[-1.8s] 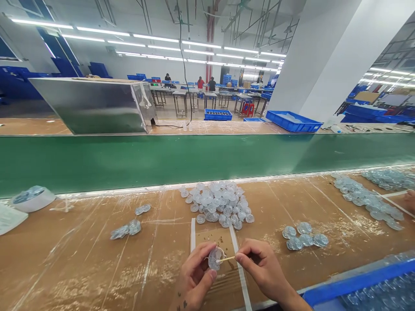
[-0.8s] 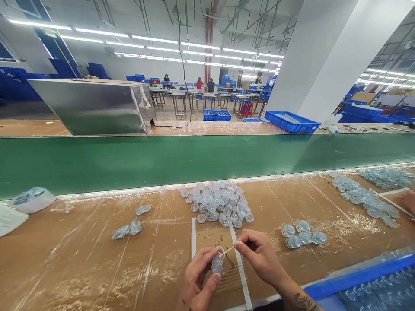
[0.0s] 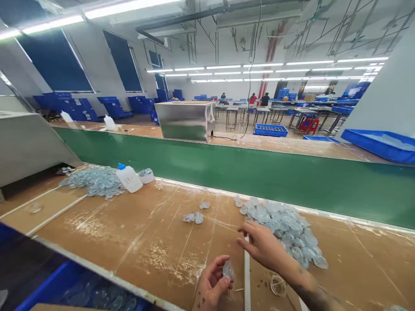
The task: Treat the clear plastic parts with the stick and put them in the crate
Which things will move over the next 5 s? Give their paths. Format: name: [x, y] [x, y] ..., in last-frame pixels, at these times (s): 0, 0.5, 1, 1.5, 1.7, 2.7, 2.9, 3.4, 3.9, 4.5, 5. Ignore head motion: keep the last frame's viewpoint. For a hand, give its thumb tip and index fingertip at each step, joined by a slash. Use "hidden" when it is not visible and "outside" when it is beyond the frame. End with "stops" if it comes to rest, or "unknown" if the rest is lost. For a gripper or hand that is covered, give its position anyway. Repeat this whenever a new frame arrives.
clear plastic disc: [228, 270] [197, 276] outside outside outside hidden hidden outside outside outside hidden
clear plastic cover: [198, 218] [215, 232] hidden hidden hidden hidden hidden hidden hidden hidden hidden
left hand: [227, 276]/[228, 259] [190, 275]/[197, 265] [261, 297]/[272, 293] [300, 295]/[307, 298] outside/[335, 310] [356, 293]/[334, 273] [384, 306]/[354, 279] outside outside outside unknown
right hand: [234, 236]/[240, 238] [217, 239]/[211, 227] outside outside outside outside outside outside outside outside unknown

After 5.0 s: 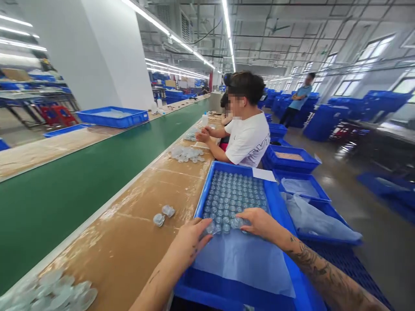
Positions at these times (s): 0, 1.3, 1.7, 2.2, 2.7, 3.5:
round clear plastic part: [159, 219] [159, 219] [159, 219] [159, 219] [159, 219] [179, 215]
round clear plastic part: [168, 211] [168, 211] [168, 211] [168, 211] [168, 211] [228, 197]
left hand: [209, 233]/[211, 221] [234, 233]/[240, 231] [229, 232]/[232, 231] [230, 231]/[231, 230] [224, 226]/[221, 220] [182, 216]/[181, 210]
right hand: [247, 223]/[234, 217] [261, 244]/[250, 234] [264, 241]/[254, 234] [247, 238]/[245, 231] [236, 229]/[232, 226] [233, 199]/[223, 195]

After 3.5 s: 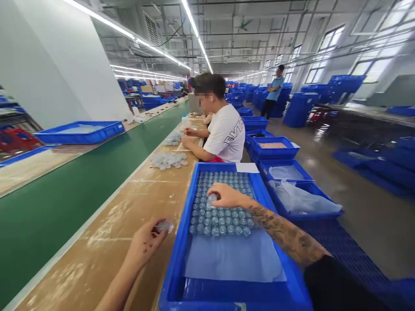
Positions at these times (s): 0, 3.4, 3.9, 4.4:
right hand: [218, 198]/[208, 197] [199, 184]/[202, 180] [173, 186]/[176, 191] outside

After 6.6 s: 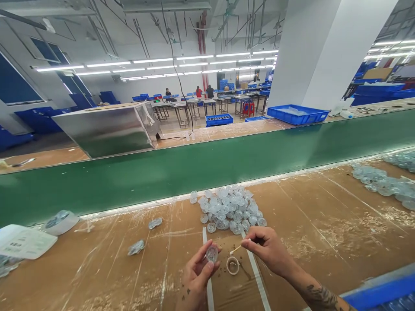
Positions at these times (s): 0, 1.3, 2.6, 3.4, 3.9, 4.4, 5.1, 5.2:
thin wooden stick: [236, 249] [228, 266] [227, 256] [232, 260] [199, 294] stops
clear plastic disc: [212, 254] [217, 267] [220, 274] [213, 272] [184, 290] [152, 309] [197, 297] [203, 300]
clear plastic cover: [155, 223] [155, 223] [155, 223] [155, 223] [155, 223] [171, 234] hidden hidden
left hand: [213, 260]/[211, 242] [224, 277]/[216, 257] [227, 281]/[218, 266] [217, 277]/[209, 265] unknown
right hand: [243, 234]/[246, 250] [233, 244]/[242, 267] [232, 244]/[240, 259] [236, 245]/[245, 257] [184, 228]/[175, 227] [172, 238]/[160, 238] [207, 287]/[217, 307] [208, 291]/[223, 306]

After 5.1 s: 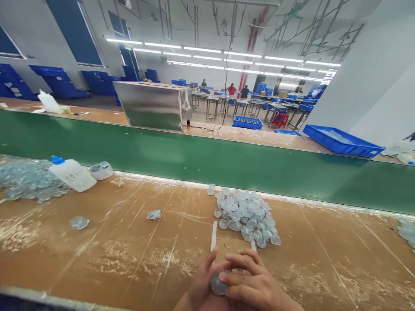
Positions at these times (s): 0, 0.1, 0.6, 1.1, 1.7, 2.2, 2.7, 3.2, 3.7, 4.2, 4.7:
thin wooden stick: [202, 279] [202, 279] [202, 279] hidden hidden hidden hidden hidden [237, 261] [251, 260] [245, 264]
clear plastic disc: [219, 283] [222, 287] [236, 288] [238, 291] [242, 288] [329, 289] [317, 263] [312, 244] [316, 245] stops
clear plastic disc: hidden hidden hidden hidden hidden [226, 224] [226, 224] [218, 212] [223, 259] [231, 258] [236, 265]
left hand: [217, 249]/[240, 267] [220, 245]/[240, 268] [233, 246]/[239, 274] [235, 251]/[249, 247] [235, 249]/[238, 235] [238, 245]/[234, 248] [220, 228]/[218, 232] [220, 214]/[221, 208] [229, 268]/[227, 246] [235, 267]/[231, 246] [236, 273]/[235, 256]
right hand: [233, 279]/[230, 300] [229, 282]/[235, 302] [246, 296]/[248, 310] [233, 292]/[235, 279] [239, 283]/[241, 282] [336, 296]/[302, 270] [323, 261]/[302, 248] [300, 239]/[301, 232] [242, 257]/[242, 264] [273, 246]/[269, 267] [274, 258]/[262, 275]

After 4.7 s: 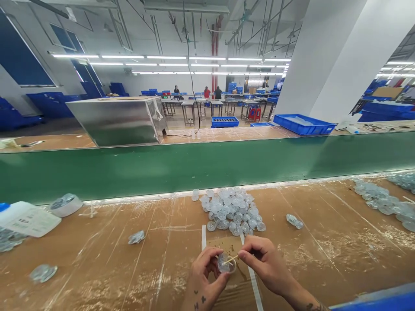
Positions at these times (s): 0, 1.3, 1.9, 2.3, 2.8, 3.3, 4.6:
clear plastic disc: [226, 263] [226, 269] [230, 271] [224, 271] [189, 280] [142, 302] [211, 264]
left hand: [226, 271]/[223, 255] [229, 281]/[229, 258] [233, 282]/[233, 263] [226, 280]/[225, 261] [188, 288]/[193, 267] outside/[142, 290] [205, 239]/[213, 248]
right hand: [244, 246]/[245, 265] [253, 243]/[254, 264] [248, 249]/[252, 268] [243, 244]/[251, 264] [187, 236]/[188, 234] [144, 242]/[142, 246] [209, 257]/[212, 244]

